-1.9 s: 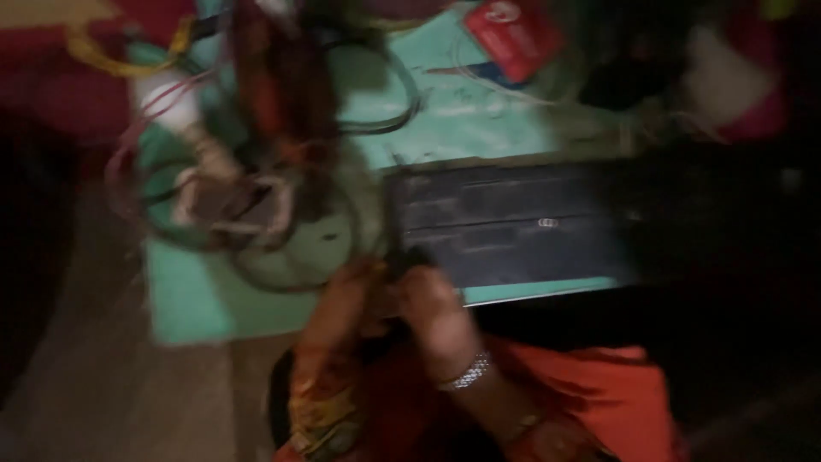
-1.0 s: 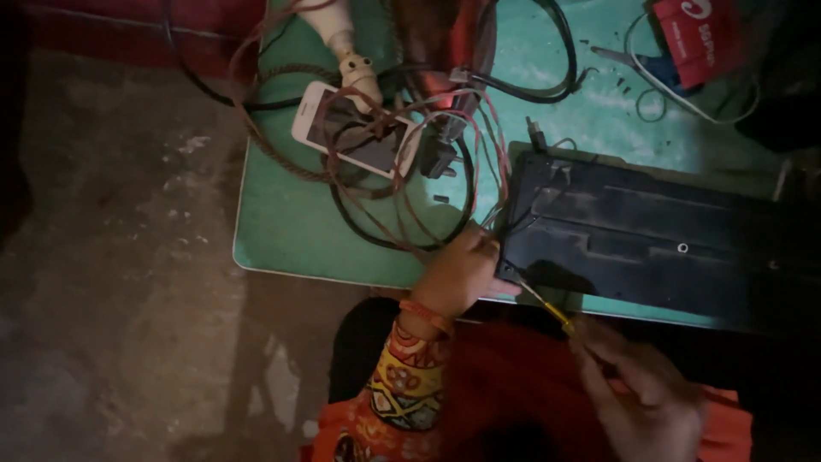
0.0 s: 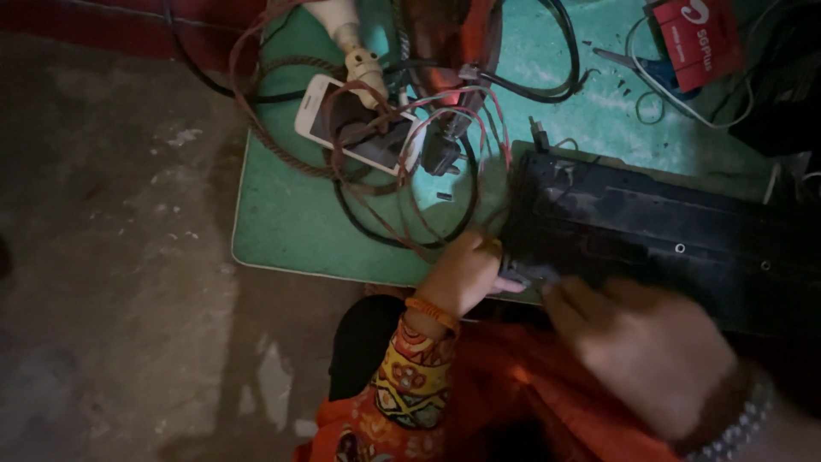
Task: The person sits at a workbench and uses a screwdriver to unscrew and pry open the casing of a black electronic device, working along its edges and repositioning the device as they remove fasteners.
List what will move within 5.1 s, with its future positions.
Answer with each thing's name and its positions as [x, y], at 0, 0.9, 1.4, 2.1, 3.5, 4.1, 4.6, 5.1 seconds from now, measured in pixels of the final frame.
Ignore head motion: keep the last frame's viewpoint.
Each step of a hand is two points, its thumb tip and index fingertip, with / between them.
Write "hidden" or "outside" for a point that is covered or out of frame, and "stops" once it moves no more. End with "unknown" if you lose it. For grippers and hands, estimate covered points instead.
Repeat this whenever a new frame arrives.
yellow-handled screwdriver: [549, 290] [560, 271] [545, 263] [555, 253] [557, 281] [542, 274] [545, 270] [625, 276]
left hand: [505, 262]/[504, 266] [498, 253]/[495, 253] [498, 254]/[493, 252] [495, 250]/[491, 248] [498, 252]/[494, 252] [497, 253]/[496, 252] [500, 249]/[494, 252] [511, 287]/[496, 251]
right hand: [588, 330]/[556, 293] [565, 260]/[566, 263] [595, 290]/[555, 254] [556, 257]/[559, 260] [601, 320]/[569, 279] [574, 299]/[590, 293] [547, 267]/[555, 277] [628, 295]/[650, 270]

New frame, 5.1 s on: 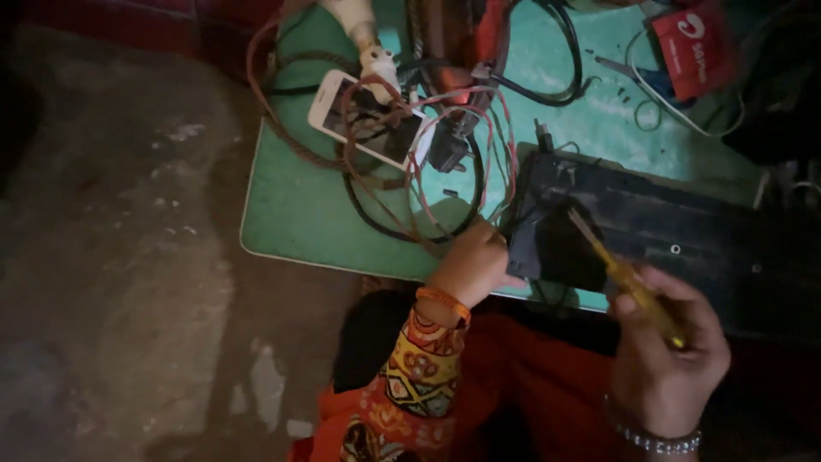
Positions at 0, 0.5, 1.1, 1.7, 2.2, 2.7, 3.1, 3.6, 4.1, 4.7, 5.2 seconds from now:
yellow-handled screwdriver: [626, 277] [623, 297] [595, 306] [594, 307] [590, 296] hidden hidden hidden hidden [554, 259] [563, 259]
left hand: [513, 289]/[498, 253] [518, 294]/[490, 263] [516, 292]/[496, 255] [507, 270]/[494, 254] [516, 291]/[495, 257] [513, 288]/[491, 263] [511, 271]/[504, 266] [516, 283]/[498, 255] [521, 278]/[501, 253] [515, 277]/[503, 253] [514, 278]/[491, 253]
right hand: [629, 295]/[650, 271] [634, 310]/[658, 307] [585, 305]/[612, 300] [583, 304]/[611, 299] [570, 296]/[608, 280] [547, 249]/[603, 275] [549, 301]/[534, 276] [578, 301]/[551, 274] [543, 294]/[565, 283] [562, 290]/[556, 269] [580, 290]/[587, 236]

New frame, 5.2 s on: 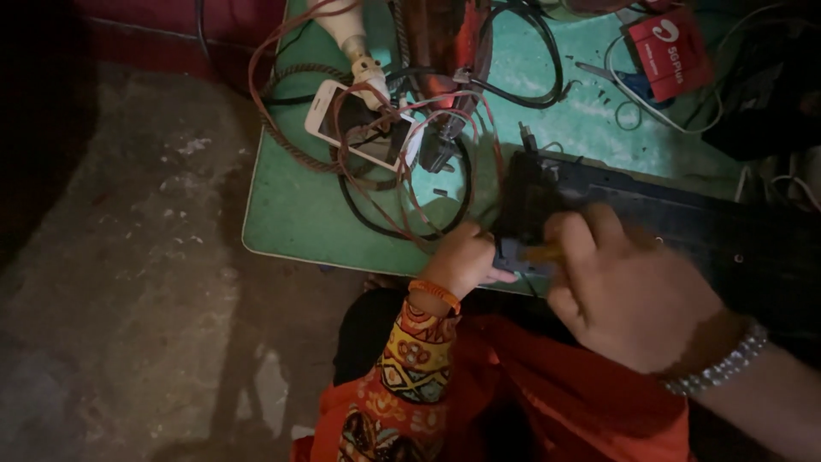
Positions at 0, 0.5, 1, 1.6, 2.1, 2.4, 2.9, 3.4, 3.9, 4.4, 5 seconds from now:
yellow-handled screwdriver: [541, 254] [528, 260] [562, 248] [565, 269] [557, 264] [557, 264] [551, 264] [544, 261] [537, 269] [565, 267] [597, 274]
left hand: [503, 277]/[480, 253] [506, 277]/[484, 250] [505, 270]/[507, 237] [513, 251]/[512, 251] [510, 281]/[503, 244] [504, 272]/[503, 236] [508, 280]/[510, 239] [499, 260]/[484, 249] [490, 250]/[485, 252] [501, 261]/[491, 243] [501, 283]/[478, 253]
right hand: [557, 283]/[563, 232] [555, 289]/[546, 271] [587, 277]/[580, 250] [586, 294]/[573, 265] [582, 289]/[565, 259] [573, 290]/[563, 260] [574, 295]/[539, 260] [587, 284]/[559, 251] [544, 271]/[559, 315] [585, 285]/[575, 265] [604, 279]/[637, 259]

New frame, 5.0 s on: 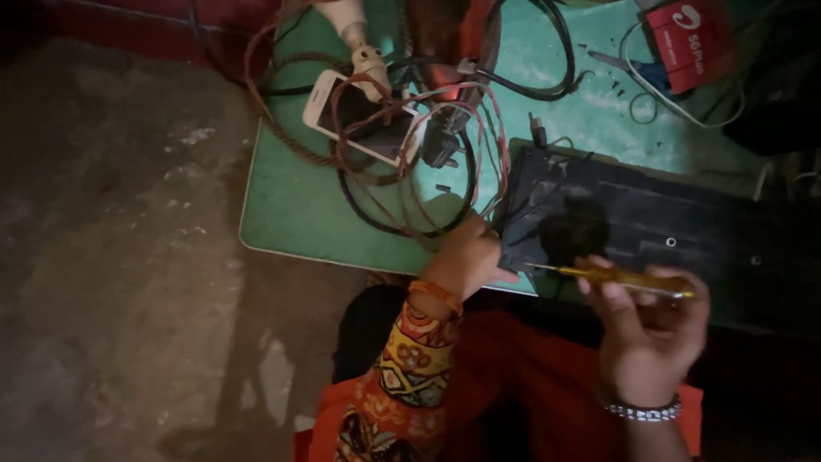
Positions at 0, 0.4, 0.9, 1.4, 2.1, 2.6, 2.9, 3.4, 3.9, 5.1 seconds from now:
yellow-handled screwdriver: [608, 277] [593, 278] [586, 285] [546, 270] [535, 271] [577, 279] [567, 290] [562, 292] [527, 278] [558, 291]
left hand: [506, 283]/[484, 252] [502, 282]/[481, 253] [511, 283]/[490, 247] [500, 277]/[484, 250] [502, 255]/[494, 257] [517, 283]/[490, 263] [516, 282]/[492, 261] [518, 275]/[491, 261] [504, 255]/[498, 258] [513, 276]/[493, 254]
right hand: [615, 283]/[651, 264] [586, 281]/[621, 266] [578, 290]/[606, 280] [588, 283]/[574, 265] [547, 283]/[542, 279] [577, 300]/[575, 268] [563, 309]/[560, 279] [555, 309]/[553, 277] [530, 297]/[537, 287] [562, 306]/[558, 280]

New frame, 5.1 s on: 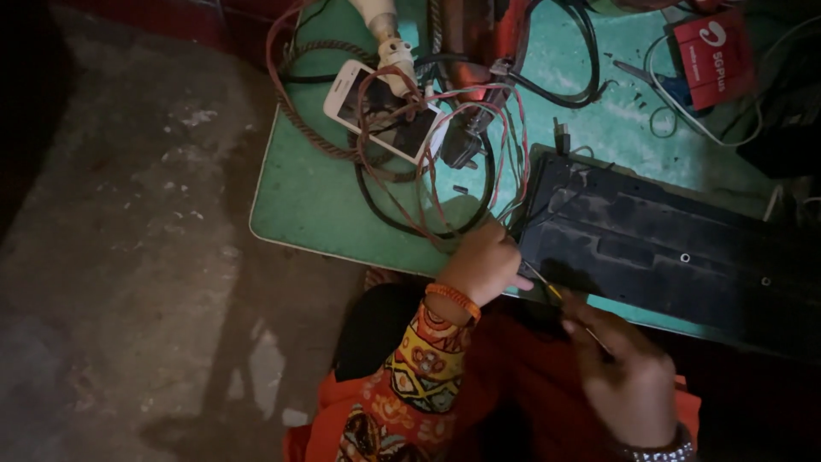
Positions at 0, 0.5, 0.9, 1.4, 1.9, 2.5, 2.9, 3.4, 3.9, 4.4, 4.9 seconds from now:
yellow-handled screwdriver: [570, 308] [568, 299] [566, 292] [564, 288] [548, 299] [526, 313] [576, 364] [713, 443] outside [727, 346] [642, 334]
left hand: [518, 288]/[499, 263] [519, 289]/[498, 263] [521, 290]/[498, 266] [519, 291]/[497, 266] [505, 259]/[496, 260] [498, 260]/[493, 257] [509, 233]/[516, 241] outside outside [502, 266]/[549, 253] [505, 267]/[505, 277]
right hand: [573, 324]/[571, 297] [573, 321]/[570, 295] [586, 320]/[567, 288] [594, 319]/[552, 276] [550, 318]/[541, 297] [531, 315]/[526, 304] [598, 400]/[587, 371] [721, 457]/[713, 421] outside [744, 367]/[742, 335] [653, 338]/[671, 327]

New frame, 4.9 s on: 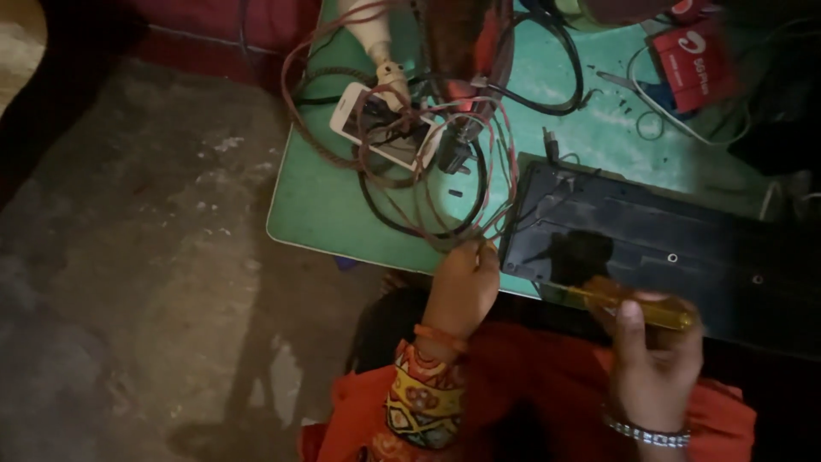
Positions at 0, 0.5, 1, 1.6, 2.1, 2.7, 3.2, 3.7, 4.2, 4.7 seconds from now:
yellow-handled screwdriver: [616, 300] [587, 286] [586, 284] [569, 281] hidden hidden [569, 283] [539, 272] [603, 362] hidden
black keyboard: [677, 259] [683, 260] [682, 258] [681, 256] [682, 243] stops
left hand: [488, 243]/[490, 254] [493, 243]/[494, 256] [491, 242]/[491, 262] [493, 240]/[492, 255] [483, 245]/[479, 266] [376, 201]/[410, 209] [326, 209]/[356, 205] [327, 206]/[355, 195] [405, 212]/[421, 203] [525, 251]/[504, 228]
right hand: [626, 303]/[643, 292] [587, 281]/[607, 274] [591, 275]/[609, 276] [552, 278]/[583, 276] [558, 282]/[543, 247] [662, 315]/[664, 311] [576, 300]/[565, 298] [553, 263]/[548, 263] [609, 367]/[594, 382] unknown

